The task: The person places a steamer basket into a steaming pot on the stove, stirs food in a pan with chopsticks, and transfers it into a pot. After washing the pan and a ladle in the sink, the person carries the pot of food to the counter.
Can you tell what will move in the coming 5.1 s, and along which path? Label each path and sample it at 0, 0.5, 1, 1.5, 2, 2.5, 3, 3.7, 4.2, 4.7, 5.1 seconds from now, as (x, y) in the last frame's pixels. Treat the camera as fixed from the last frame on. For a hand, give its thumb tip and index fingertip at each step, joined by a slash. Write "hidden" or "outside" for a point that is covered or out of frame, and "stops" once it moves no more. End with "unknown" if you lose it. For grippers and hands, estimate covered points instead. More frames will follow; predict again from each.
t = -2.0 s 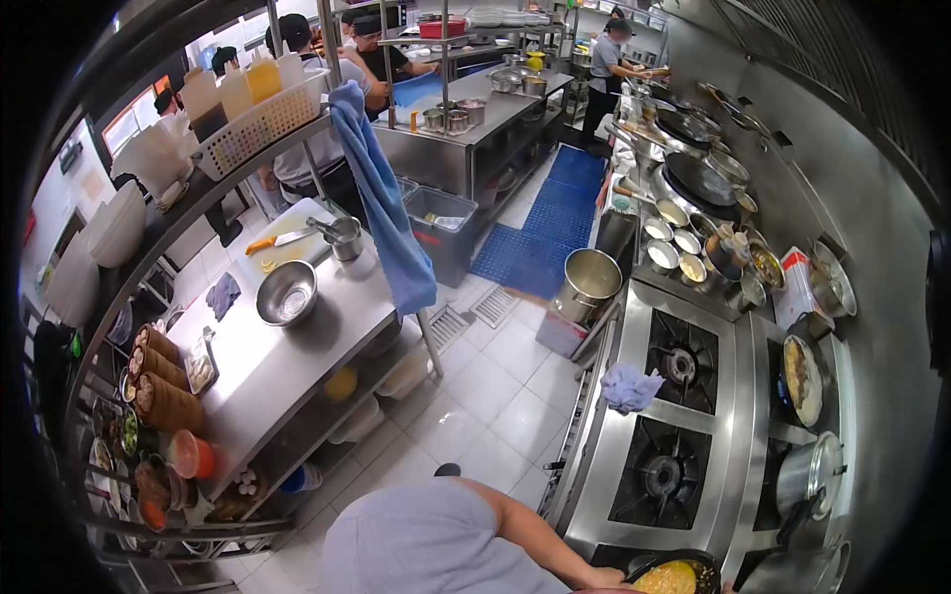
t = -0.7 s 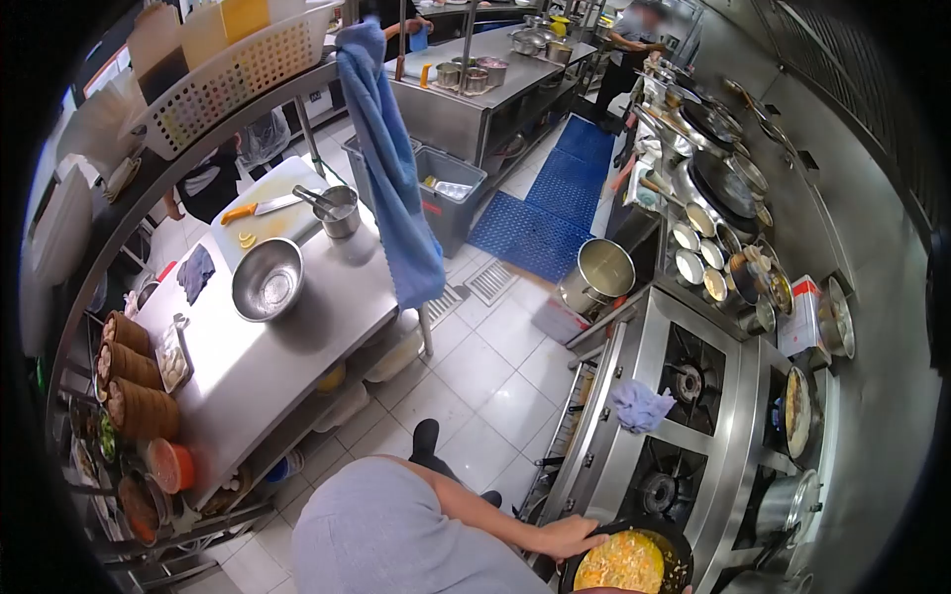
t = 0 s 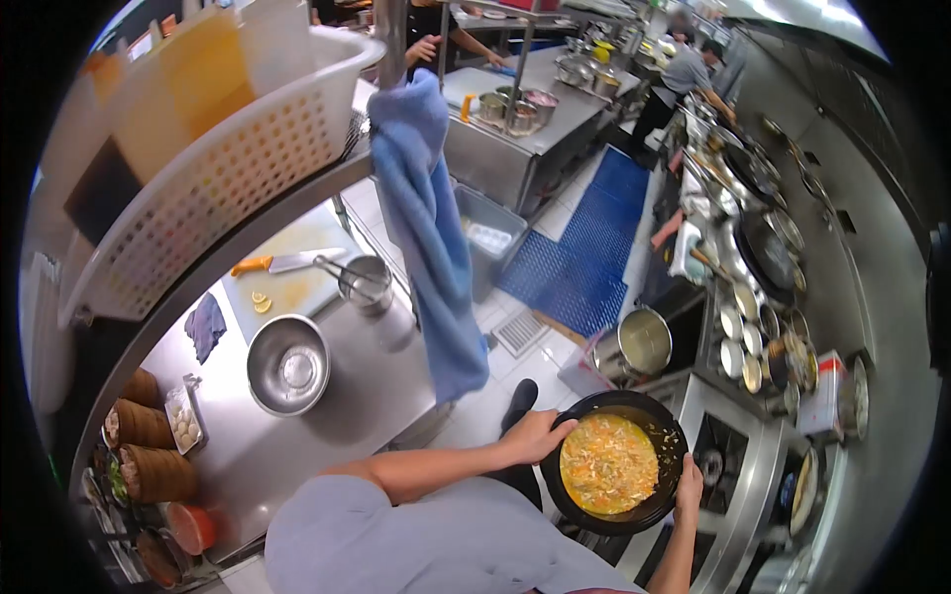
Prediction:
black pot of yellow food: (614, 462) (588, 259) (496, 188) (406, 152) (335, 133) (296, 121) (281, 84) (281, 59) (290, 57) stops
left hand: (576, 423)/(560, 431) (541, 249)/(536, 270) (448, 187)/(446, 204) (373, 171)/(379, 186) (306, 151)/(311, 165) (271, 137)/(277, 143) (257, 97)/(262, 101) (260, 67)/(262, 71) (269, 66)/(271, 69) stops
right hand: (691, 456)/(680, 465) (632, 227)/(639, 240) (528, 152)/(540, 166) (408, 115)/(420, 124) (341, 103)/(356, 111) (300, 99)/(314, 107) (288, 65)/(299, 72) (296, 42)/(305, 48) (303, 42)/(310, 48) (316, 42)/(316, 51) (326, 50)/(327, 52)

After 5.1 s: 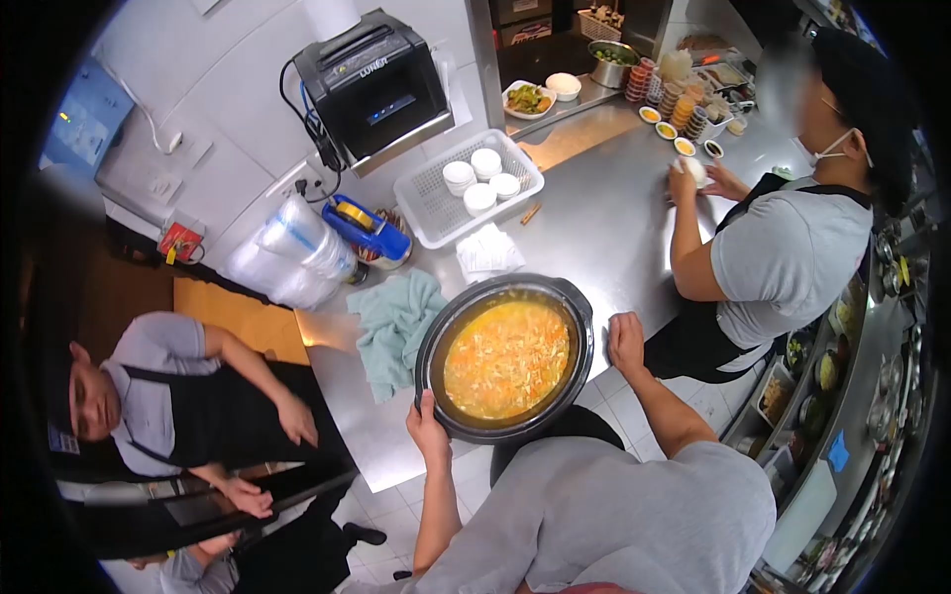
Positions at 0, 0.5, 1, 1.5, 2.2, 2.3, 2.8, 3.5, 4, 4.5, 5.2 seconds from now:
black pot of yellow food: (504, 358) (516, 340) (525, 326) (525, 328) (529, 322) (532, 319) (544, 304) (580, 263) (588, 255) (599, 238) (610, 182)
left hand: (426, 391)/(438, 394) (437, 371)/(449, 374) (433, 360)/(447, 351) (423, 374)/(416, 349) (421, 376)/(416, 346) (421, 372)/(422, 344) (431, 353)/(441, 332) (488, 320)/(484, 294) (524, 306)/(507, 283) (540, 285)/(519, 266) (564, 210)/(541, 201)
right hand: (617, 321)/(617, 321) (624, 331)/(632, 319) (626, 335)/(632, 323) (626, 338)/(633, 325) (638, 306)/(642, 296) (638, 286)/(639, 277) (630, 269)/(626, 263) (652, 271)/(644, 265) (642, 306)/(642, 293) (641, 300)/(649, 286) (622, 265)/(617, 249)

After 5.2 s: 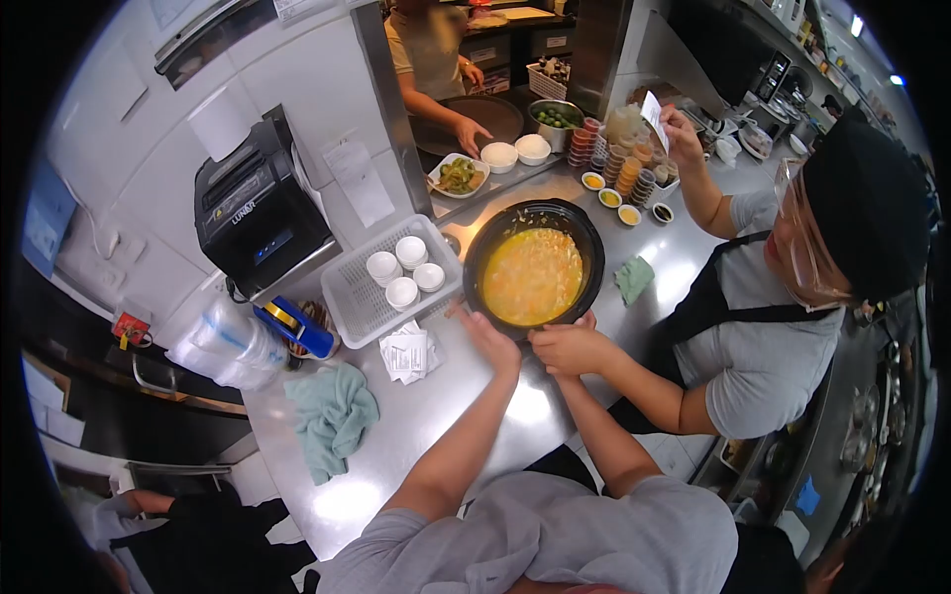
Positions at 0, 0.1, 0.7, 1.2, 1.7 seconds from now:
black pot of yellow food: (533, 270) (534, 259) (534, 208) stops
left hand: (475, 316)/(455, 303) (477, 299)/(458, 289) (479, 242)/(457, 238) (345, 445)/(324, 436) (358, 475)/(353, 474)
right hand: (545, 361)/(539, 345) (548, 347)/(544, 334) (538, 291)/(545, 283) (390, 447)/(374, 425) (377, 448)/(371, 442)

